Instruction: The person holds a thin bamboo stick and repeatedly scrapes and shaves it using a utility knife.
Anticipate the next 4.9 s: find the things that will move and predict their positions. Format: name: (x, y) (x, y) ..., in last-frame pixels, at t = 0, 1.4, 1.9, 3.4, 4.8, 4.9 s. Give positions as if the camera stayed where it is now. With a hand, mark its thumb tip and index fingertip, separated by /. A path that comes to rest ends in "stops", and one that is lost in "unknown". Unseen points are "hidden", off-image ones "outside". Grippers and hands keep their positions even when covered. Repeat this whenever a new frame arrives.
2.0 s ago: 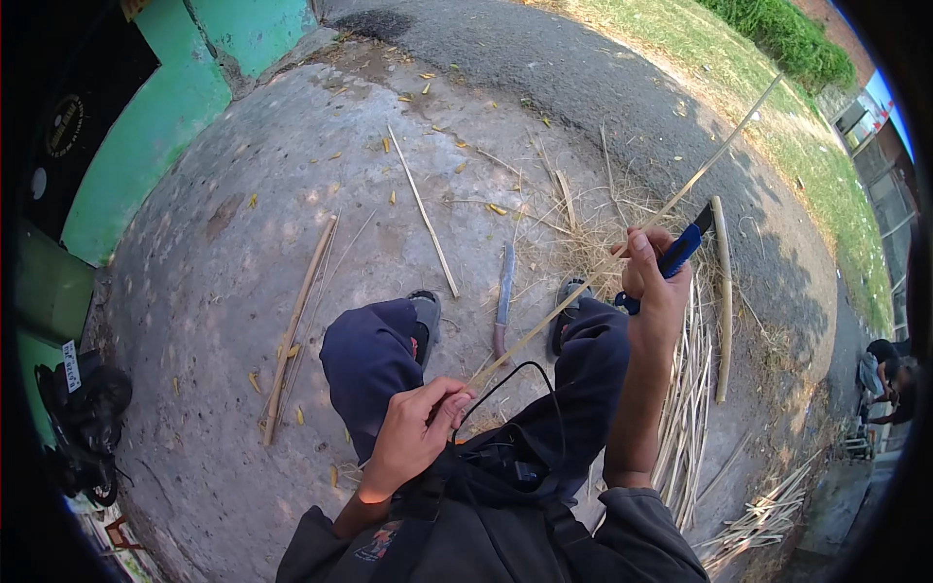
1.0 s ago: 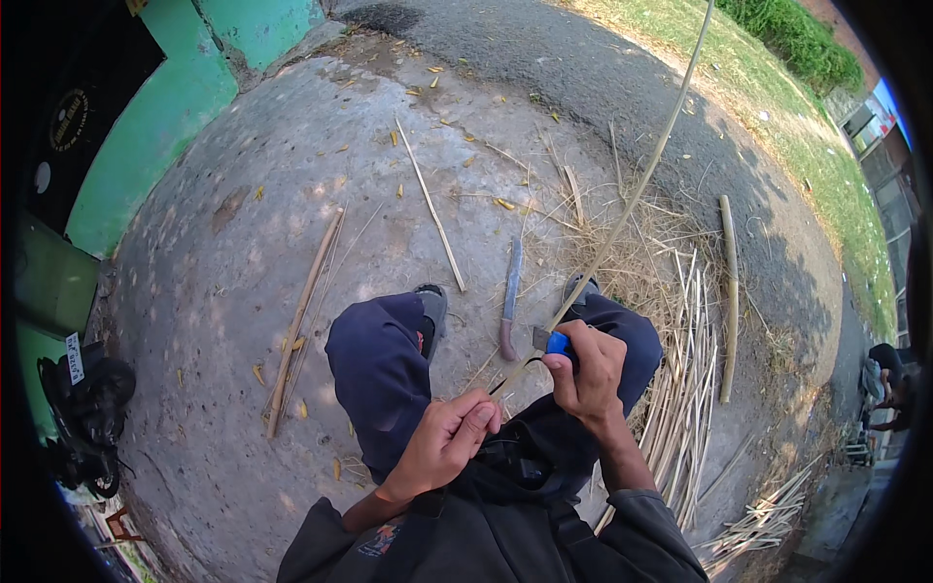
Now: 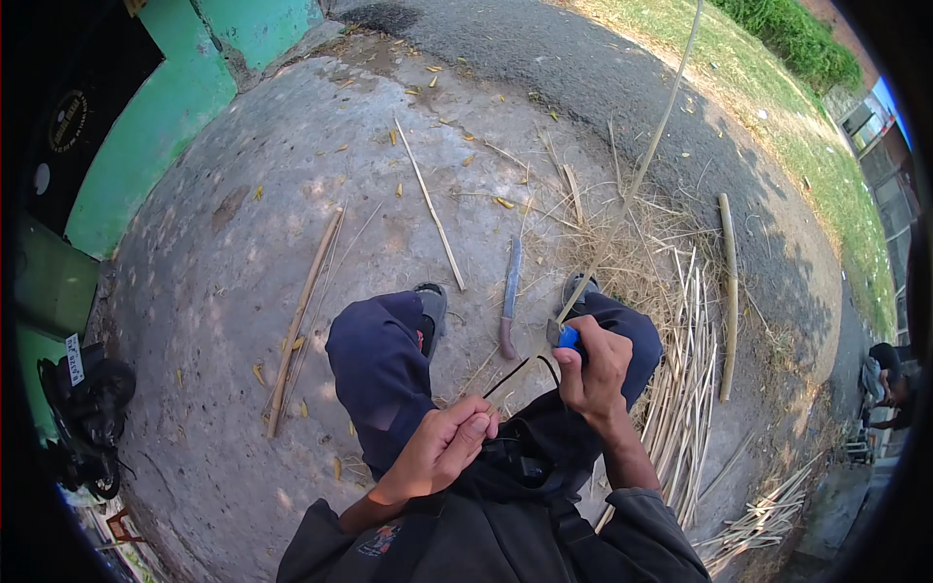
thin bamboo stick: (612, 238) (602, 215) (609, 213) (566, 196) (578, 211) (582, 216)
blue utility knife: (567, 337) (514, 387) (514, 383) (524, 335) (527, 352) (535, 339)
left hand: (486, 415)/(489, 433) (477, 398)/(479, 424) (476, 398)/(474, 414) (485, 380)/(492, 362) (490, 399)/(488, 409) (488, 400)/(487, 410)
right hand: (543, 347)/(563, 335) (496, 403)/(516, 380) (493, 399)/(517, 378) (509, 350)/(525, 336) (510, 365)/(532, 345) (515, 353)/(536, 336)

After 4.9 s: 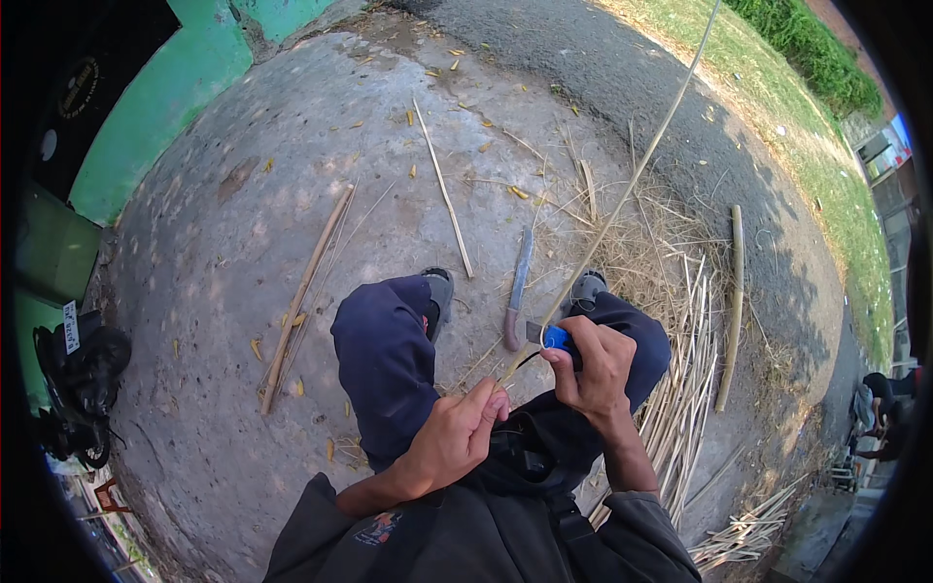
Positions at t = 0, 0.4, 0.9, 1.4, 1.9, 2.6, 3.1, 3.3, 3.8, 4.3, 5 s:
thin bamboo stick: (612, 219) (597, 273) (578, 221) (612, 204) (597, 216) (582, 188) (596, 193) (606, 205) (578, 238) (529, 209) (588, 241)
blue utility knife: (554, 338) (642, 233) (628, 225) (644, 208) (622, 235) (558, 258) (561, 261) (595, 243) (638, 183) (643, 220) (663, 211)
left hand: (502, 397)/(498, 407) (478, 422)/(476, 431) (487, 361)/(490, 386) (554, 274)/(564, 290) (548, 289)/(556, 296) (525, 274)/(531, 292) (524, 291)/(524, 306) (526, 314)/(525, 331) (477, 375)/(478, 390) (432, 393)/(438, 406) (544, 300)/(546, 299)
right hand: (533, 351)/(555, 335) (633, 235)/(639, 243) (607, 225)/(584, 211) (612, 198)/(599, 186) (571, 241)/(578, 225) (543, 265)/(558, 257) (544, 267)/(564, 258) (574, 248)/(591, 246) (632, 184)/(636, 194) (655, 188)/(613, 181) (637, 195)/(624, 179)

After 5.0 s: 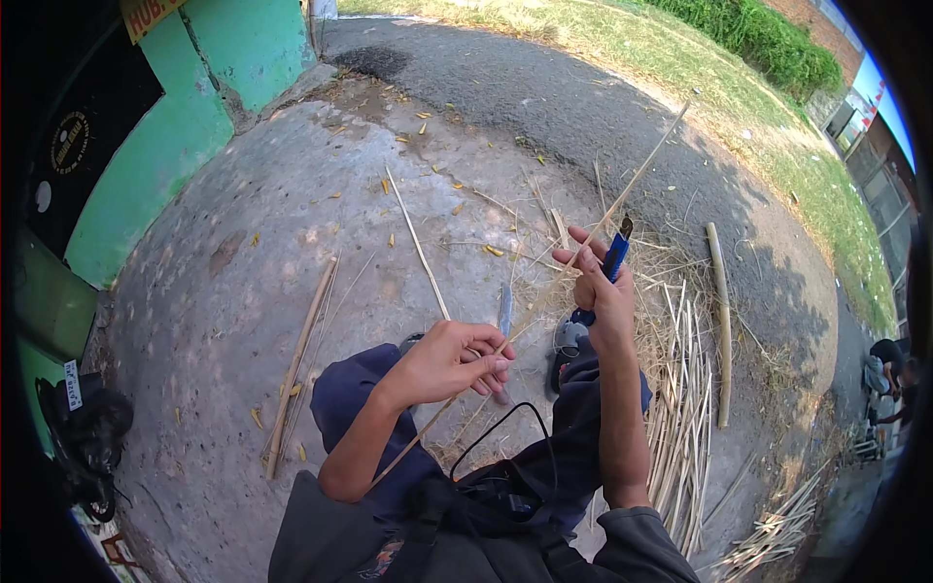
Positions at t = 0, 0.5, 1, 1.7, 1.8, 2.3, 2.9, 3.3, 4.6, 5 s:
thin bamboo stick: (542, 300) (539, 293) (539, 309) (514, 256) (521, 255) (533, 252) (541, 266) (491, 240) (555, 299) (575, 323)
blue utility knife: (614, 258) (593, 269) (631, 262) (505, 324) (504, 327) (519, 314) (620, 248) (498, 318) (624, 218) (681, 228)
left hand: (506, 361)/(510, 359) (510, 362)/(522, 360) (488, 375)/(492, 386) (473, 333)/(482, 346) (476, 337)/(484, 351) (480, 342)/(486, 359) (473, 376)/(478, 388) (457, 338)/(466, 361) (490, 383)/(486, 401) (452, 433)/(451, 450)
right hand: (584, 249)/(574, 233) (542, 278)/(552, 255) (591, 250)/(600, 234) (493, 336)/(509, 322) (492, 338)/(509, 325) (501, 323)/(525, 315) (629, 248)/(607, 260) (487, 329)/(502, 317) (623, 220)/(622, 232) (689, 227)/(669, 241)

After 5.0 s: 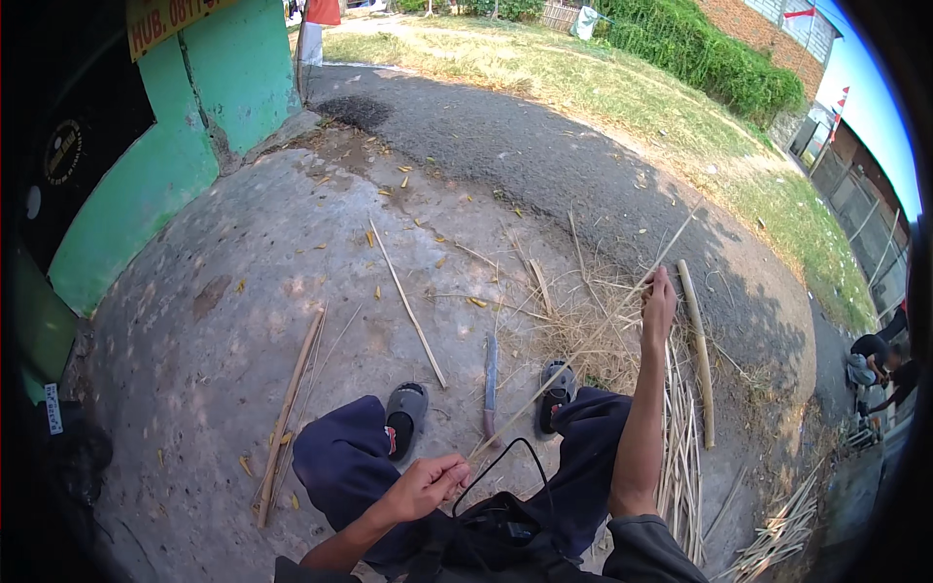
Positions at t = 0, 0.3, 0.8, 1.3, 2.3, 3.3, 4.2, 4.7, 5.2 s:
thin bamboo stick: (571, 360) (497, 316) (509, 290) (534, 301) (527, 346) (446, 329) (544, 315) (510, 298) (509, 295)
blue utility knife: (657, 270) (582, 312) (538, 344) (522, 351) (581, 267) (614, 277) (571, 311) (521, 335) (511, 345)
left hand: (466, 467)/(465, 483) (455, 414)/(465, 431) (499, 360)/(502, 364) (503, 373)/(495, 377) (490, 417)/(481, 419) (441, 386)/(445, 399) (517, 363)/(525, 375) (494, 352)/(508, 373) (492, 354)/(495, 366)
right hand: (665, 268)/(646, 282) (594, 291)/(564, 296) (529, 355)/(531, 343) (517, 360)/(524, 346) (578, 270)/(581, 264) (603, 269)/(586, 268) (533, 322)/(531, 296) (517, 343)/(521, 335) (505, 354)/(512, 342)

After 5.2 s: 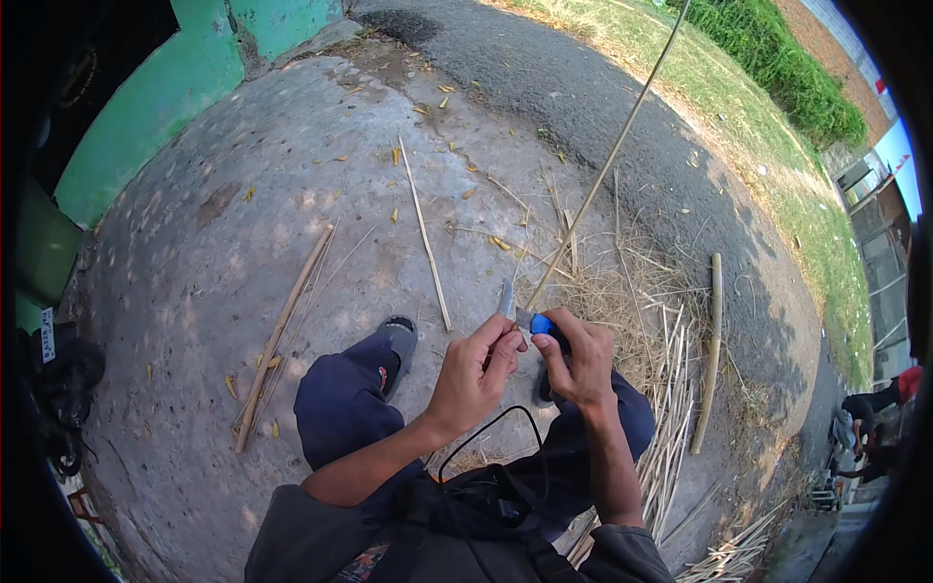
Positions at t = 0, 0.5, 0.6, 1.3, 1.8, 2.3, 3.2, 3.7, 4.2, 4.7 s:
thin bamboo stick: (553, 265) (609, 333) (604, 305) (550, 258) (575, 302) (605, 320) (570, 256) (606, 269) (571, 240) (580, 248)
blue utility knife: (541, 325) (698, 260) (698, 271) (527, 332) (610, 272) (681, 237) (670, 259) (640, 275) (559, 307) (558, 308)
left hand: (518, 335)/(517, 348) (536, 396)/(532, 406) (529, 386)/(527, 400) (507, 343)/(510, 359) (519, 378)/(514, 385) (523, 403)/(516, 407) (534, 309)/(536, 335) (549, 336)/(555, 342) (526, 322)/(526, 322) (525, 325)/(528, 323)
right hand: (532, 335)/(542, 321) (694, 264)/(674, 268) (699, 273)/(674, 272) (522, 343)/(532, 331) (600, 277)/(607, 276) (682, 243)/(676, 248) (659, 253)/(632, 246) (601, 268)/(598, 259) (549, 316)/(558, 305) (548, 319)/(561, 310)

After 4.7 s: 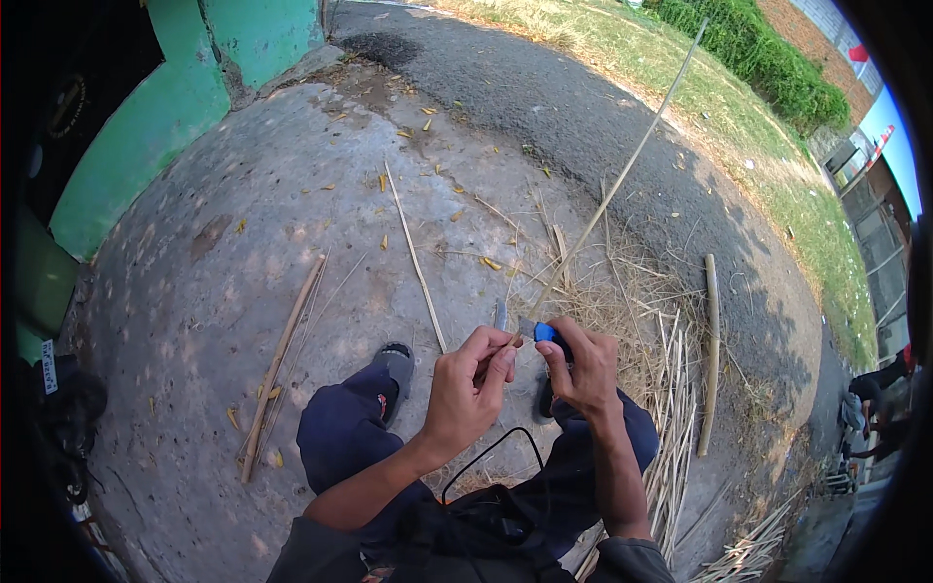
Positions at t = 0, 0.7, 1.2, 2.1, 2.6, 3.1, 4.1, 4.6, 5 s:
thin bamboo stick: (561, 271) (524, 267) (541, 273) (573, 313) (555, 294) (544, 274) (590, 327) (556, 275) (553, 270)
blue utility knife: (544, 332) (571, 322) (524, 338) (621, 281) (673, 294) (526, 346) (665, 239) (645, 279) (530, 356)
left hand: (510, 352)/(514, 350) (497, 360)/(503, 363) (499, 357)/(501, 359) (513, 392)/(511, 394) (481, 399)/(484, 403) (495, 368)/(504, 375) (507, 423)/(507, 426) (491, 381)/(499, 394) (498, 363)/(511, 385)
right hand: (534, 344)/(547, 333) (561, 330)/(564, 320) (512, 350)/(527, 339) (616, 282)/(617, 283) (680, 286)/(672, 300) (515, 360)/(529, 344) (662, 242)/(655, 255) (648, 286)/(630, 291) (522, 366)/(532, 347)

